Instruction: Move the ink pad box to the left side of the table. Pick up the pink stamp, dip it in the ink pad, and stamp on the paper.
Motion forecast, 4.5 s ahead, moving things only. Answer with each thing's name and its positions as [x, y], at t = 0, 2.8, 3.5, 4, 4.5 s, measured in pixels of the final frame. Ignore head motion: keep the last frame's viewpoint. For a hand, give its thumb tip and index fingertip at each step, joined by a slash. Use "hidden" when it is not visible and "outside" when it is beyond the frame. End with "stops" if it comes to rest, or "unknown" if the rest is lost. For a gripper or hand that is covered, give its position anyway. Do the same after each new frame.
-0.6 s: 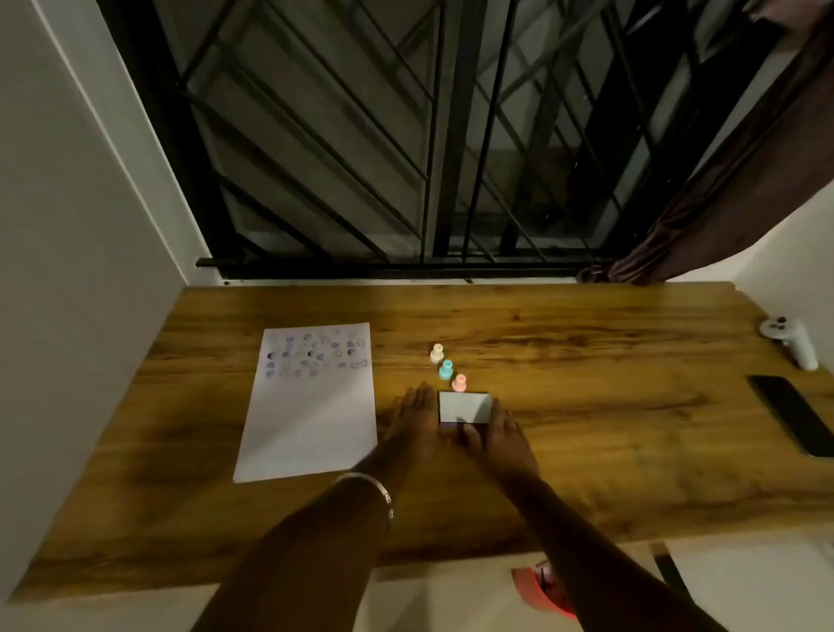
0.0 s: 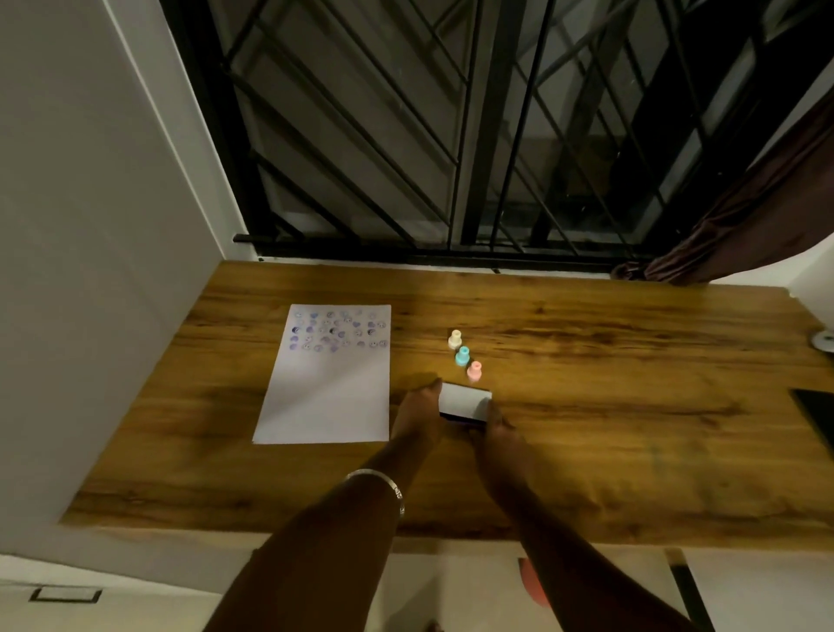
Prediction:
ink pad box with white lid: [464, 404] [205, 370] [204, 379] stops
pink stamp: [474, 371] [474, 371] [474, 371] [456, 368] [438, 365]
left hand: [444, 416]/[434, 375] [157, 358]/[164, 361] [253, 323]/[255, 331] [420, 343]/[423, 348] [426, 361]/[424, 364]
right hand: [479, 426]/[495, 396] [209, 337]/[219, 334] [298, 334]/[300, 327] [467, 362]/[480, 349] [434, 359]/[439, 364]

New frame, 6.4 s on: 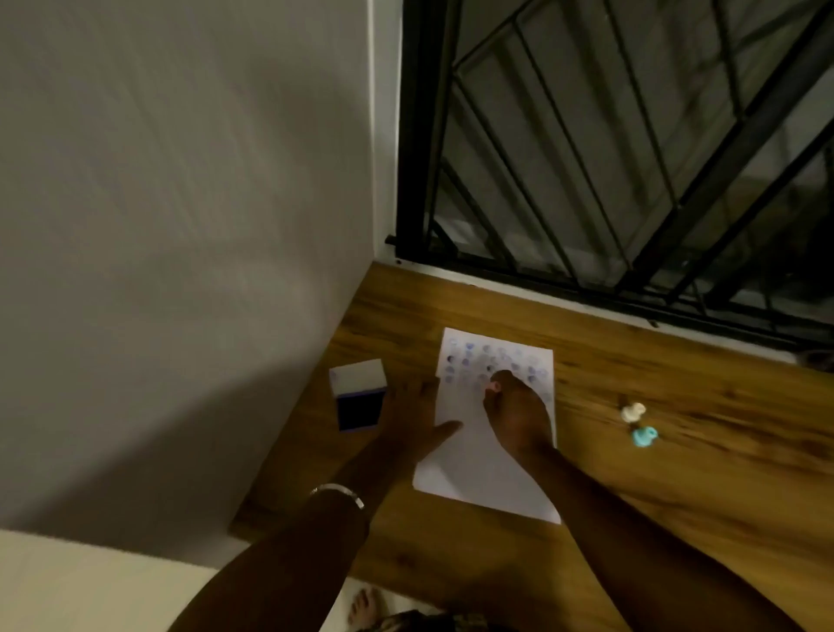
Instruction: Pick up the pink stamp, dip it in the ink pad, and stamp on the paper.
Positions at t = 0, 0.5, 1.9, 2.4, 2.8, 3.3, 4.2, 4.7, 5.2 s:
pink stamp: [493, 387] [524, 399] [529, 386] [496, 384] [502, 382] [502, 386] [523, 398] [576, 372] [634, 361]
white paper with stamp marks: [489, 422] [489, 422] [505, 430] stops
left hand: [462, 417]/[438, 379] [492, 449]/[458, 415] [469, 388]/[472, 381] [483, 377]/[501, 380] [497, 375]/[499, 374] [490, 372]/[499, 372] [517, 390]/[524, 393] [528, 386]/[526, 392] [553, 465]/[539, 421]
right hand: [491, 385]/[491, 382] [521, 398]/[522, 397] [529, 384]/[526, 385] [495, 383]/[492, 381] [500, 381]/[496, 379] [500, 385]/[498, 382] [523, 396]/[517, 390] [577, 368]/[573, 369] [643, 361]/[637, 356]

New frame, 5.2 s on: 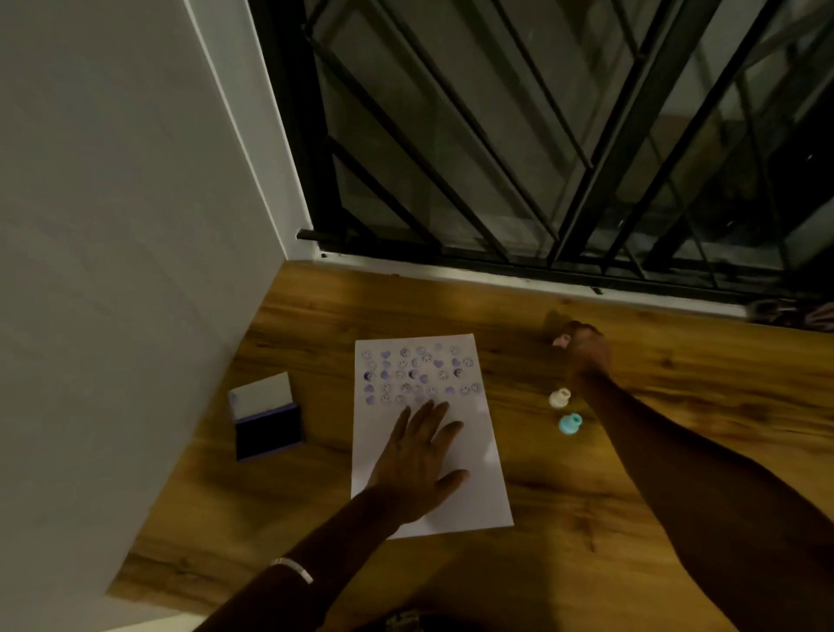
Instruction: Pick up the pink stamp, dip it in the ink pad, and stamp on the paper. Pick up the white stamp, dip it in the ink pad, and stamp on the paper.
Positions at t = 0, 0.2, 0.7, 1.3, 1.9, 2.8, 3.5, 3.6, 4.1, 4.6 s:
white stamp: [559, 397] [559, 397] [480, 394] [371, 389] [227, 413] [341, 385] [451, 401] [447, 398] [453, 397] [455, 397]
left hand: [465, 470]/[455, 422] [467, 467]/[458, 423] [453, 441]/[446, 413] [350, 379]/[364, 383] [201, 409]/[225, 408] [268, 389]/[280, 396] [449, 485]/[429, 413] [449, 485]/[429, 412] [448, 483]/[429, 412] [402, 411]/[401, 413]
right hand: [570, 340]/[566, 335] [560, 343]/[564, 332] [537, 371]/[570, 375] [360, 394]/[366, 388] [236, 413]/[234, 402] [338, 386]/[338, 384] [442, 402]/[447, 396] [439, 402]/[444, 395] [441, 406]/[449, 394] [444, 401]/[453, 390]

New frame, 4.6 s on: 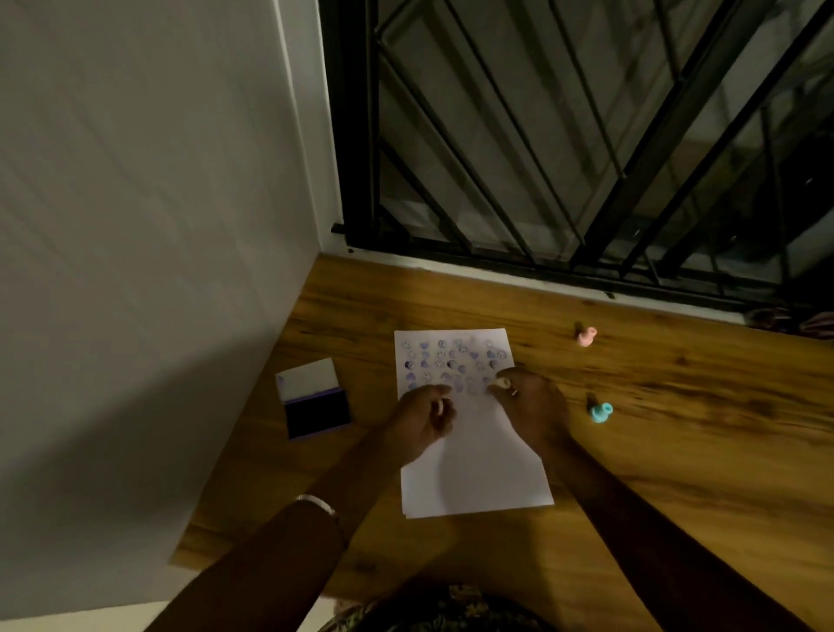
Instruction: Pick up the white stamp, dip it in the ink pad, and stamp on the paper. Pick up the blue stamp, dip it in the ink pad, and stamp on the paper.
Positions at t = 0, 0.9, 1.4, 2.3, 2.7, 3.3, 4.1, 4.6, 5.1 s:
white stamp: [502, 383] [454, 397] [467, 393] [557, 360] [589, 348] stops
blue stamp: [601, 412] [601, 412] [601, 412] [601, 412] [601, 412] [593, 410] [329, 402] [318, 409] [339, 391]
left hand: [451, 395]/[450, 397] [445, 375]/[471, 382] [451, 351]/[475, 367] [518, 413]/[518, 412] [511, 415]/[512, 413] [497, 400]/[502, 404] [310, 390]/[321, 394] unknown
right hand: [491, 386]/[498, 376] [449, 396]/[447, 384] [466, 398]/[461, 387] unknown

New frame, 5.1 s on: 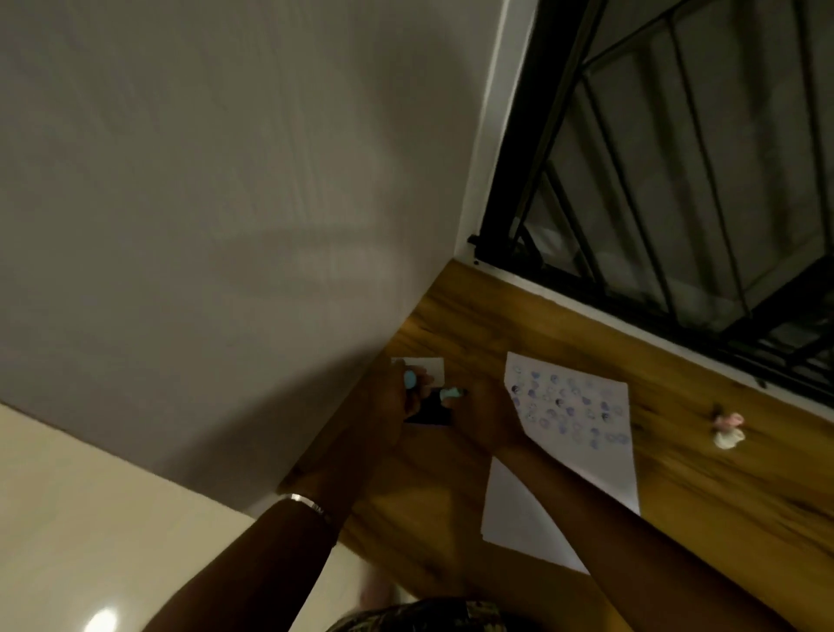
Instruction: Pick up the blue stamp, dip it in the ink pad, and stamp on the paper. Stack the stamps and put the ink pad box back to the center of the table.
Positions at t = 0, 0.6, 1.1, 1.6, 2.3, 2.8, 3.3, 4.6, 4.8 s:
blue stamp: [451, 394] [627, 448] [621, 450] [608, 448] [615, 444] [568, 443] [569, 455] [708, 457] [729, 457]
left hand: [403, 361]/[424, 375] [600, 519]/[589, 441] [590, 540]/[584, 457] [589, 538]/[585, 453] [572, 426]/[580, 442] [564, 408]/[593, 434] [579, 413]/[592, 437] [582, 413]/[579, 422] [564, 405]/[561, 413]
right hand: [451, 403]/[445, 396] [621, 454]/[626, 444] [619, 454]/[619, 442] [618, 451]/[615, 447] [608, 449]/[614, 435] [579, 450]/[571, 431] [575, 455]/[569, 435] unknown

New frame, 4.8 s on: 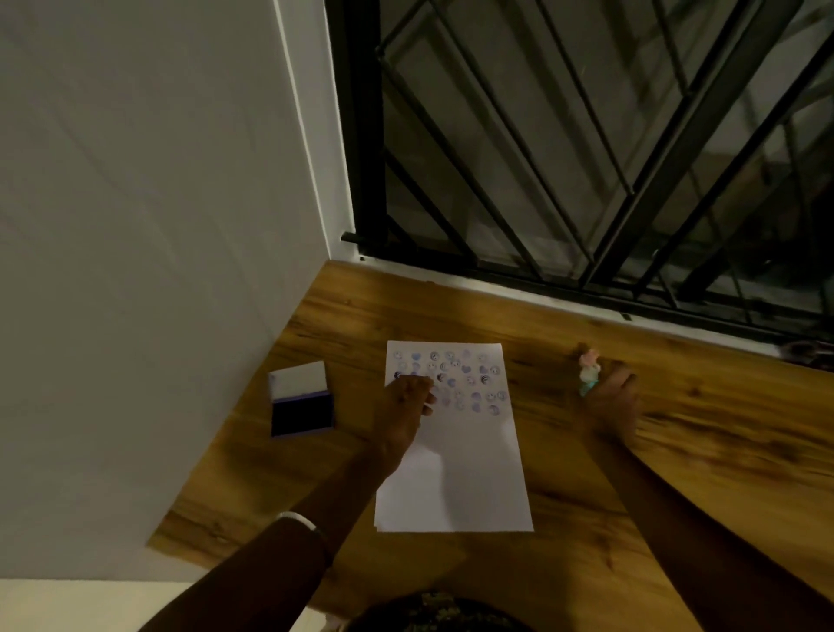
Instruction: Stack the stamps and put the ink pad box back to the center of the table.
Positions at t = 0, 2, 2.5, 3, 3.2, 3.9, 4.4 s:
ink pad box with white lid: [301, 399] [310, 418] [308, 416] [342, 407] [388, 401] [582, 434] [610, 435]
left hand: [430, 379]/[432, 387] [270, 424]/[281, 413] unknown
right hand: [570, 388]/[613, 372] [333, 427]/[325, 419] [311, 441]/[317, 394] [350, 425]/[347, 387] [401, 419]/[392, 383] [601, 456]/[592, 419] [625, 461]/[621, 425]

